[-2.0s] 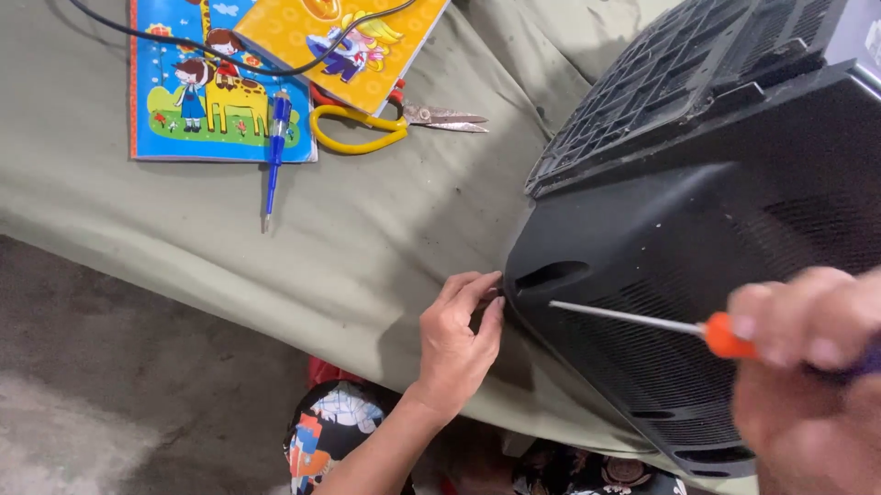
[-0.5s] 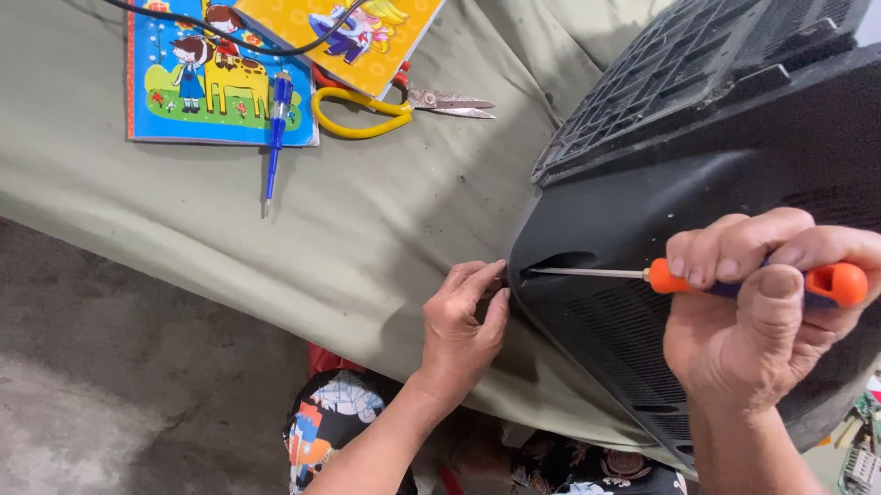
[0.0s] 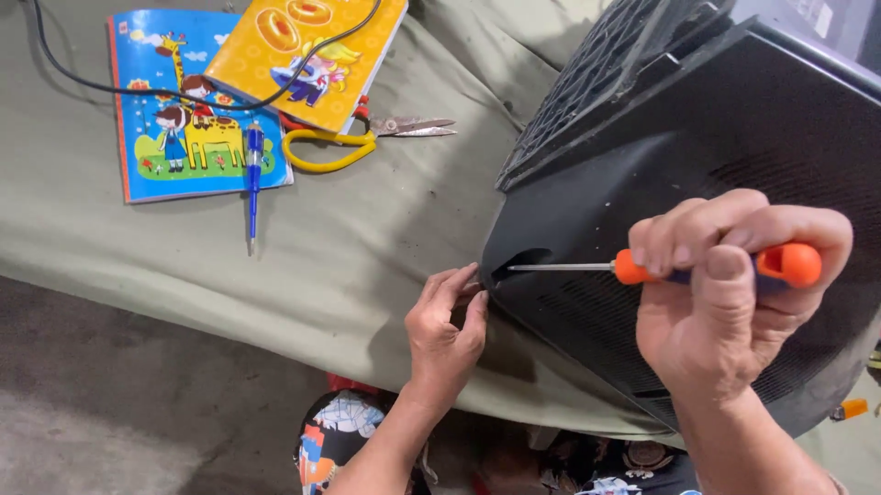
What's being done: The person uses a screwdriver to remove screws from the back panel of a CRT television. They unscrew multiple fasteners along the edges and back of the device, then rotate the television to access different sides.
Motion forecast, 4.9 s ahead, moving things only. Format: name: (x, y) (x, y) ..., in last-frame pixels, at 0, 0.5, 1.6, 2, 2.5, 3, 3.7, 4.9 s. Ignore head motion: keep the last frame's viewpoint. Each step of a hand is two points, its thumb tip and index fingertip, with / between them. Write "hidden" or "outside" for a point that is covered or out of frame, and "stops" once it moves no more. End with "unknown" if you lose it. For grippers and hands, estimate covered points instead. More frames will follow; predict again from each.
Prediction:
orange and blue handled screwdriver: (633, 267) (621, 275) (588, 258) (590, 251) (595, 259) (606, 268) (607, 259) (590, 240)
left hand: (480, 297)/(477, 268) (484, 290)/(480, 279) (552, 275)/(553, 259) (562, 265)/(554, 261) (564, 284)/(591, 255) (578, 290)/(615, 256) (581, 289)/(614, 249) (548, 259)/(588, 237)
right hand: (709, 250)/(752, 239) (663, 264)/(706, 252) (609, 247)/(627, 220) (604, 255)/(653, 202) (621, 260)/(633, 210) (638, 293)/(634, 247) (636, 287)/(623, 241) (628, 247)/(638, 170)

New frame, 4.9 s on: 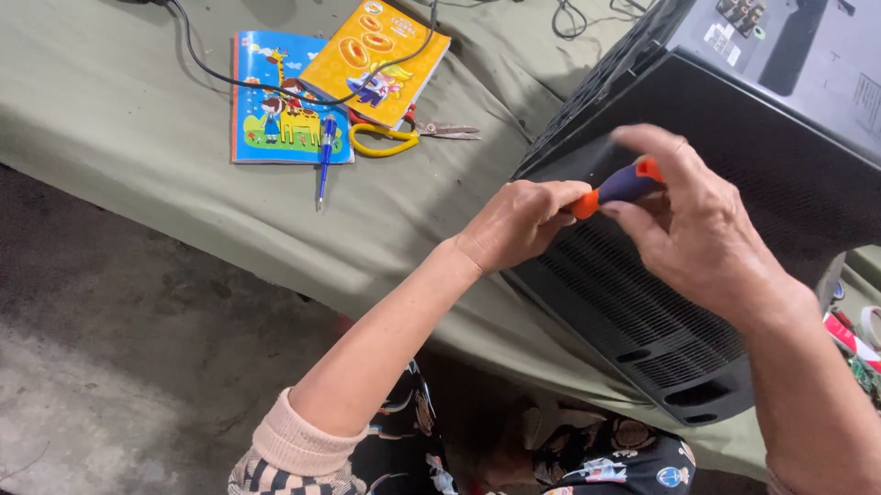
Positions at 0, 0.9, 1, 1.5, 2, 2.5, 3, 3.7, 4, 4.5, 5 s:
orange and blue handled screwdriver: (592, 201) (584, 204) (579, 208) (593, 205) (590, 205) (593, 203) (591, 203) (580, 203) (575, 206) (565, 208) (620, 231)
left hand: (559, 223)/(591, 199) (562, 231)/(600, 194) (561, 230)/(587, 206) (559, 223)/(585, 206) (554, 221)/(566, 213) (553, 220)/(561, 216) (551, 221)/(552, 220) (549, 220)/(544, 224) (549, 224)/(540, 225) (544, 228)/(536, 226) (504, 250)/(492, 215)
right hand: (619, 205)/(627, 146) (621, 209)/(606, 200) (622, 215)/(602, 204) (624, 211)/(620, 186) (638, 197)/(634, 167) (627, 197)/(641, 145) (630, 213)/(615, 170) (604, 208)/(608, 159) (603, 215)/(600, 196) (587, 211)/(590, 190) (639, 250)/(635, 244)

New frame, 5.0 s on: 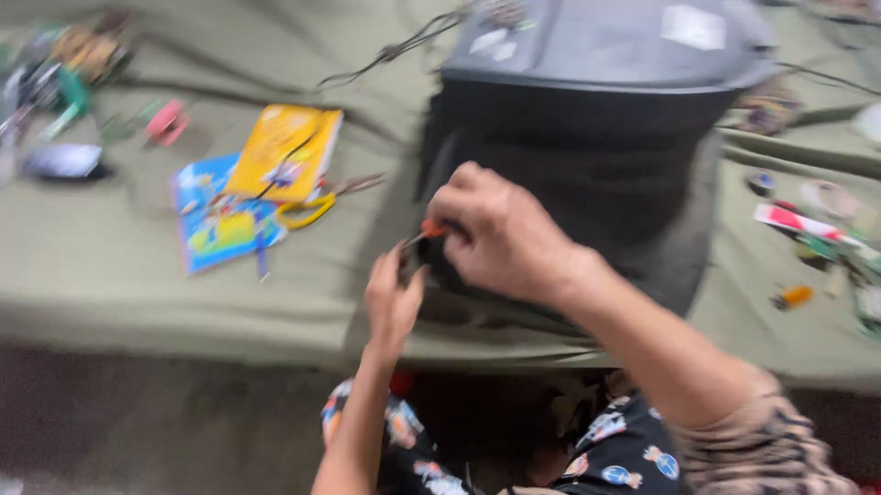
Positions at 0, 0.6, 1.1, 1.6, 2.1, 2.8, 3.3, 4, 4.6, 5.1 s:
orange and blue handled screwdriver: (434, 228) (812, 354) outside (755, 298) (767, 311) (709, 329) (641, 294) (606, 275) (609, 269) (605, 275)
left hand: (428, 270)/(407, 247) (427, 295)/(411, 269) (420, 302)/(409, 280) (420, 294)/(410, 273) (424, 295)/(415, 275) (448, 296)/(448, 286) (562, 312)/(570, 299) (587, 300)/(590, 299) (602, 291)/(595, 288) (599, 291)/(601, 278)
right hand: (458, 235)/(446, 234) (879, 374)/outside outside (789, 261)/(772, 275) (772, 285)/(774, 292) (724, 313)/(705, 306) (624, 289)/(621, 284) (599, 278)/(605, 263) (616, 268)/(631, 250) (618, 278)/(608, 263)

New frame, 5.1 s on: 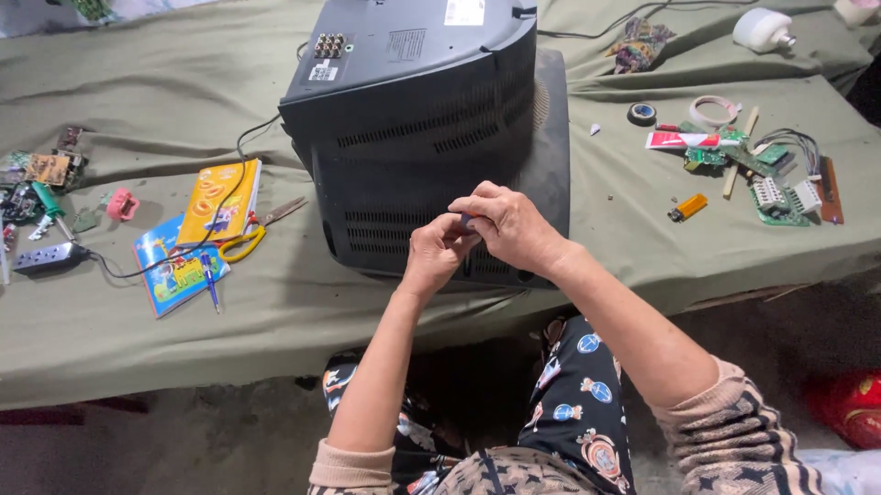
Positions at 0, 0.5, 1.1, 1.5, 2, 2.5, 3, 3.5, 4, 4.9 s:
left hand: (477, 237)/(475, 225) (478, 241)/(476, 228) (479, 232)/(478, 224) (482, 231)/(477, 219) (482, 232)/(481, 207) (480, 228)/(480, 211) (479, 228)/(475, 215) (477, 234)/(476, 217) (485, 230)/(481, 211) (481, 234)/(478, 219)
right hand: (471, 221)/(454, 210) (467, 224)/(469, 212) (466, 215)/(475, 203) (474, 218)/(455, 208) (467, 212)/(470, 206) (469, 215)/(470, 200) (471, 219)/(457, 201) (468, 222)/(462, 207) (472, 213)/(473, 201) (473, 218)/(465, 210)

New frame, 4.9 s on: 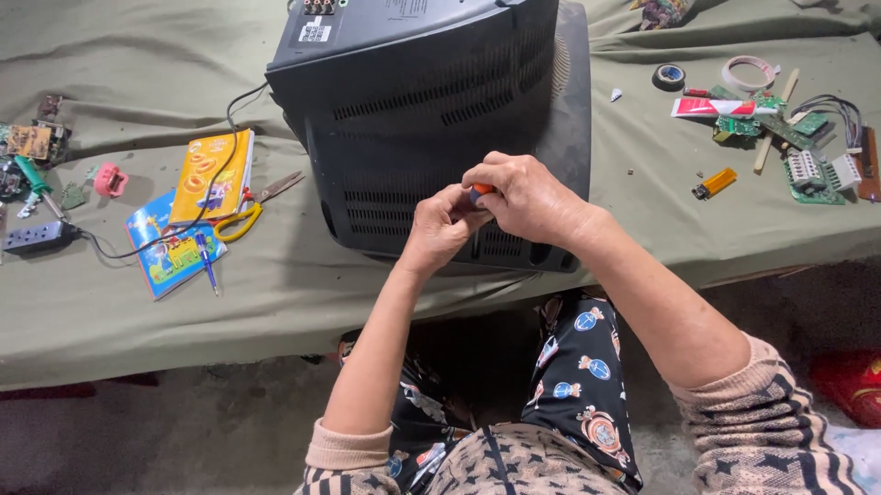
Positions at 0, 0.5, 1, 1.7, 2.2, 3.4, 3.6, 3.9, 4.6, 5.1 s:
right hand: (480, 202)/(471, 193) (473, 200)/(478, 191) (471, 196)/(475, 176) (470, 199)/(477, 186) (476, 200)/(472, 172) (469, 200)/(465, 179) (474, 201)/(470, 189) (479, 206)/(459, 187) (471, 205)/(467, 179) (475, 209)/(457, 193)

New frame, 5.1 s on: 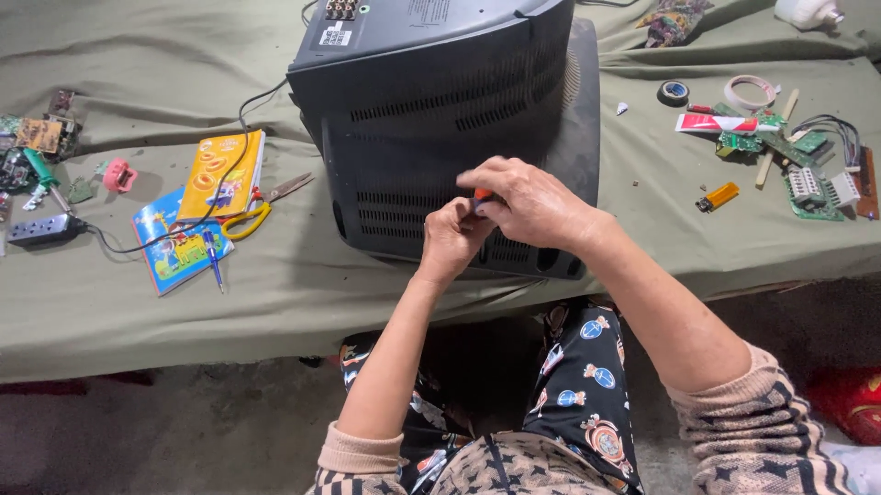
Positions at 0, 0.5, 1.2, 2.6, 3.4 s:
left hand: (497, 219)/(492, 216) (499, 222)/(492, 218) (493, 221)/(490, 217) (495, 222)/(489, 228) (495, 224)/(483, 238)
right hand: (488, 207)/(470, 191) (487, 205)/(477, 207) (486, 204)/(464, 193) (482, 216)/(473, 195) (484, 220)/(466, 214)

